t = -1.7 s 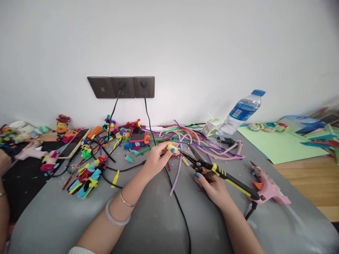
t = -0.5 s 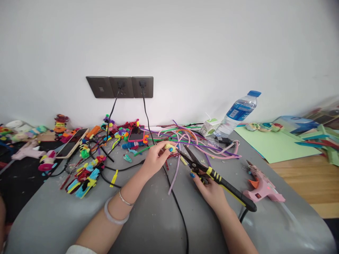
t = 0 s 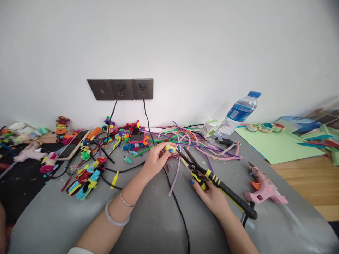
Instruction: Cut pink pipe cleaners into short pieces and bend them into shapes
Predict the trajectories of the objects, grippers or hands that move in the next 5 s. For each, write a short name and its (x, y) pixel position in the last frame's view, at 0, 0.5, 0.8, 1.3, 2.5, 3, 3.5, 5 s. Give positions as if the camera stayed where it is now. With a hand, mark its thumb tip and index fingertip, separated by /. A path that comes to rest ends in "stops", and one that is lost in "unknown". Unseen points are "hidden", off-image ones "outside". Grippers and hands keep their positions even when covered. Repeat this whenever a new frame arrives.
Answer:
left hand: (172, 149)/(176, 146) (173, 149)/(176, 146) (173, 149)/(176, 146) (172, 151)/(172, 148) (171, 149)/(172, 149) (172, 149)/(171, 149) (172, 149)/(172, 149) (174, 149)/(169, 152)

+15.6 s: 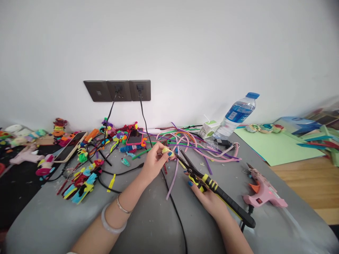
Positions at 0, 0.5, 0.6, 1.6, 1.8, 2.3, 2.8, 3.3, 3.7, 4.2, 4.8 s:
black and yellow wire cutter pliers: (198, 179) (200, 177) (201, 177) (202, 176) (202, 175) (201, 174) (200, 175) (200, 176) (200, 176) (201, 175) (204, 171)
right hand: (190, 182)/(184, 174) (191, 180)/(187, 179) (191, 180)/(189, 180) (192, 182)/(189, 178) (192, 182)/(189, 179) (192, 181)/(188, 175) (191, 181)/(189, 174) (190, 181)/(188, 176) (191, 180)/(188, 175) (191, 181)/(187, 174) (197, 180)/(196, 192)

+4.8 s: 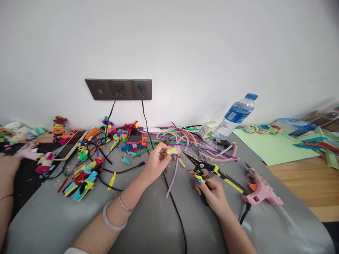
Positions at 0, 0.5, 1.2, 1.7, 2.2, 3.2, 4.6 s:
black and yellow wire cutter pliers: (203, 169) (203, 169) (201, 169) (198, 169) (196, 169) (202, 167) (198, 168)
right hand: (197, 178)/(196, 190) (196, 177)/(198, 192) (194, 178)/(196, 191) (191, 179)/(197, 191) (190, 180)/(189, 181) (195, 175)/(198, 190) (192, 177)/(187, 181)

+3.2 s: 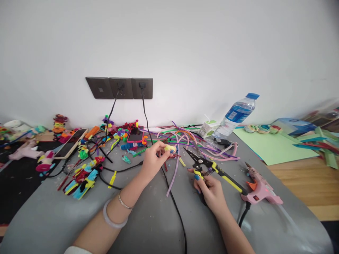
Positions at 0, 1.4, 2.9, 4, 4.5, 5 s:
black and yellow wire cutter pliers: (202, 166) (199, 167) (193, 167) stops
yellow and pink pipe cleaner piece: (171, 149) (172, 149) (174, 163) stops
left hand: (170, 151)/(168, 151) (169, 153)/(172, 148) (175, 154)/(175, 154) (172, 152)/(167, 158) stops
right hand: (195, 174)/(198, 189) (192, 176)/(187, 180) (188, 179)/(184, 180) stops

